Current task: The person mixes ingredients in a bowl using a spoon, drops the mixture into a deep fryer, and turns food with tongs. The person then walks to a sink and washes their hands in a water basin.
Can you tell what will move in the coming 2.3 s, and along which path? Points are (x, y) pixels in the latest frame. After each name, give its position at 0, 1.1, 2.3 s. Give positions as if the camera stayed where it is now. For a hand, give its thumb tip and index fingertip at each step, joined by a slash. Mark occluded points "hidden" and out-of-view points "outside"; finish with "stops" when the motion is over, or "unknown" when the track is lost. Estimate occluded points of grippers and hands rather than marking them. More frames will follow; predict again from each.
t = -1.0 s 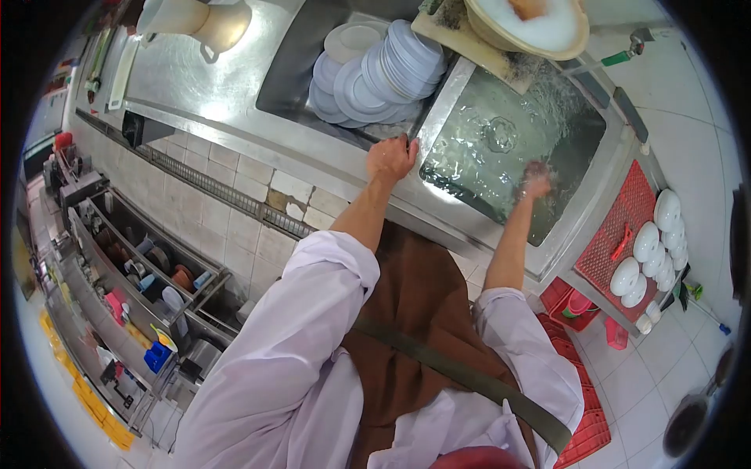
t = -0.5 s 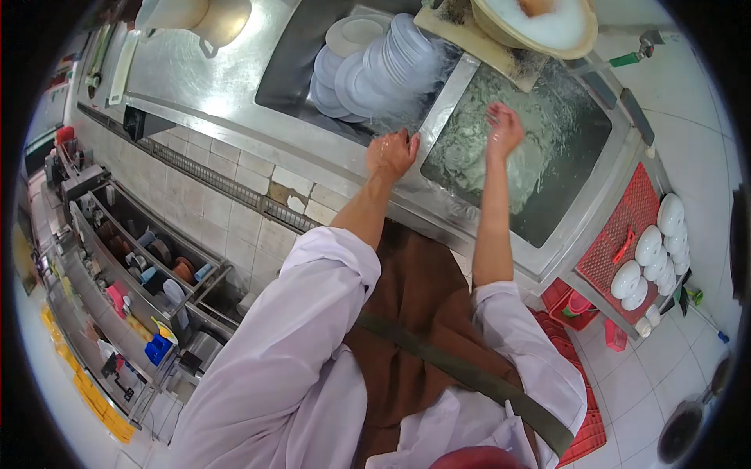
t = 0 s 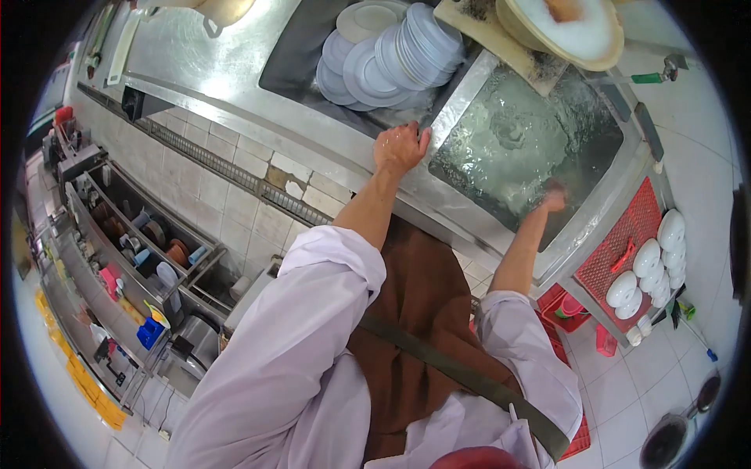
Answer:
right hand: (556, 181)/(552, 180) (543, 159)/(538, 157) (491, 107)/(483, 101)

